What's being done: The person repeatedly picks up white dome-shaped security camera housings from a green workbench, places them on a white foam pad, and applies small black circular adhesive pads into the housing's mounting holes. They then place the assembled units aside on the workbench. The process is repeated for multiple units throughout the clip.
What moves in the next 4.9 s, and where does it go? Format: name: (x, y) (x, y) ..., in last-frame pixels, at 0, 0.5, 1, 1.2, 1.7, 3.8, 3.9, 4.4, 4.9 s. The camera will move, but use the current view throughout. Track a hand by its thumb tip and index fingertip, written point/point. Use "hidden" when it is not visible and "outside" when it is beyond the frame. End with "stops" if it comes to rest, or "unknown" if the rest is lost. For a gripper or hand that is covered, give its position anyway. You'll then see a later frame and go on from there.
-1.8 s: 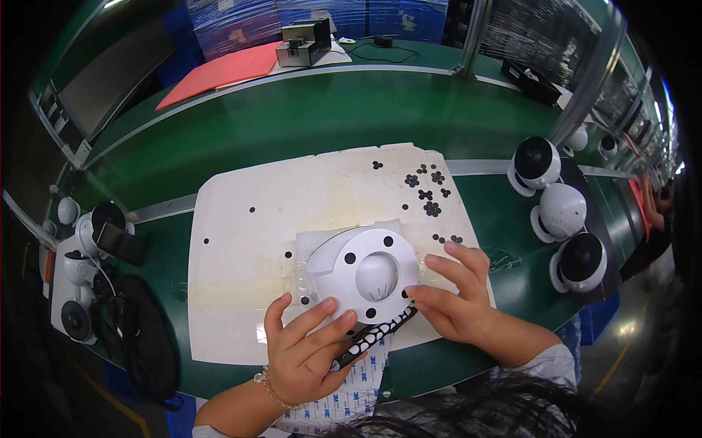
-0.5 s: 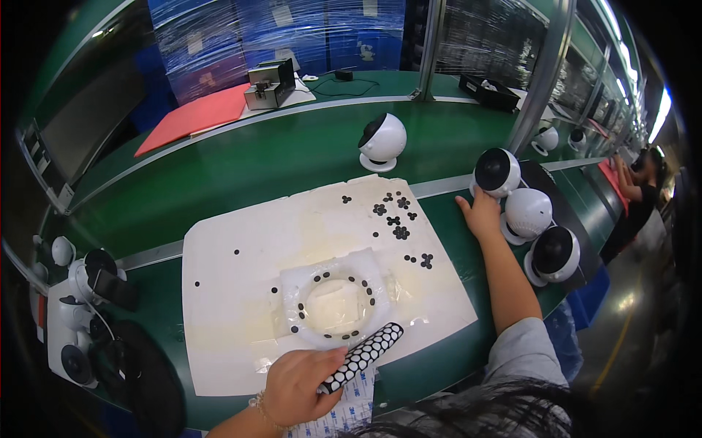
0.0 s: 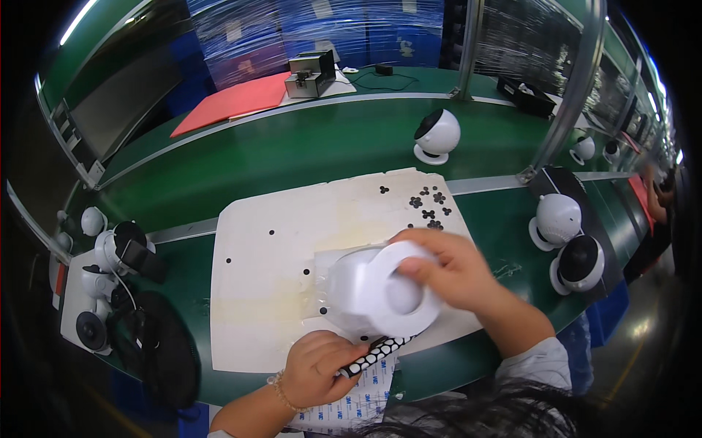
white dome security camera: (382, 289) (361, 283) (365, 279) stops
black adhesive pad sheet: (374, 355) (363, 349) (355, 345) (351, 353) (348, 355) (383, 344) (383, 344) (384, 342) (378, 343)
left hand: (354, 369)/(365, 346) (354, 360)/(354, 343) (352, 353)/(347, 341) (355, 355)/(347, 345) (361, 356)/(346, 348) (365, 359)/(353, 352) (366, 360)/(352, 353) (368, 358)/(353, 354) (369, 354)/(354, 346)
right hand: (405, 261)/(393, 241) (384, 354)/(377, 332) (376, 355)/(366, 345) (373, 359)/(360, 355) (373, 359)/(360, 358) (400, 268)/(403, 221) (385, 271)/(379, 230) (386, 272)/(379, 234) (398, 314)/(396, 308)

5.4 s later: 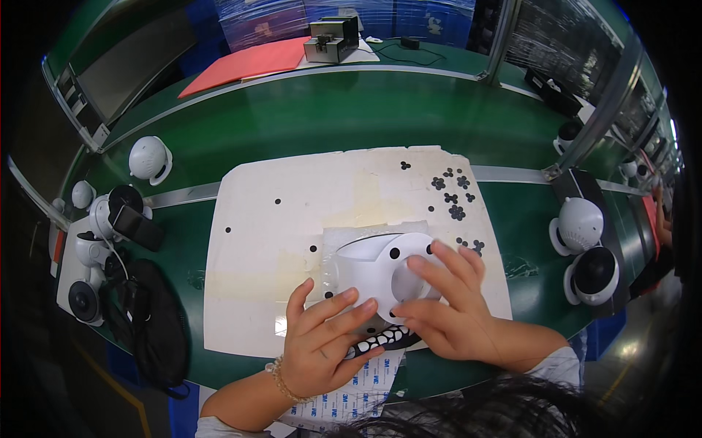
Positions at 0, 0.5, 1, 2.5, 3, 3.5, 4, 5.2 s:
white dome security camera: (384, 276) (385, 276) (383, 274) (378, 274) (391, 266) (449, 116) (466, 125) (466, 125)
white dome security camera: (149, 160) (149, 160) (149, 160) (149, 160) (149, 160) (149, 160) (207, 131) (389, 264)
black adhesive pad sheet: (382, 342) (383, 341) (378, 339) hidden (394, 335) (401, 360) hidden (362, 331)
right hand: (407, 321)/(407, 310) (406, 346)/(408, 323) (410, 339)/(409, 331) (438, 316)/(435, 300) (432, 283)/(427, 235) (429, 142)/(425, 133) (248, 176)/(254, 156) (418, 332)/(416, 284)

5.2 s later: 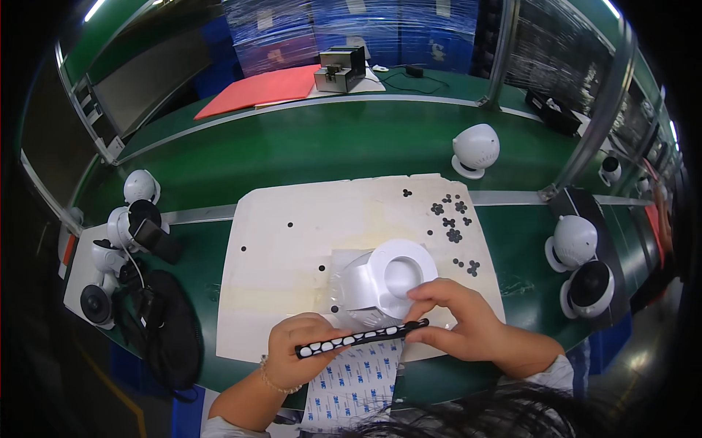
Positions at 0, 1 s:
left hand: (341, 347)/(349, 327) (339, 341)/(332, 336)

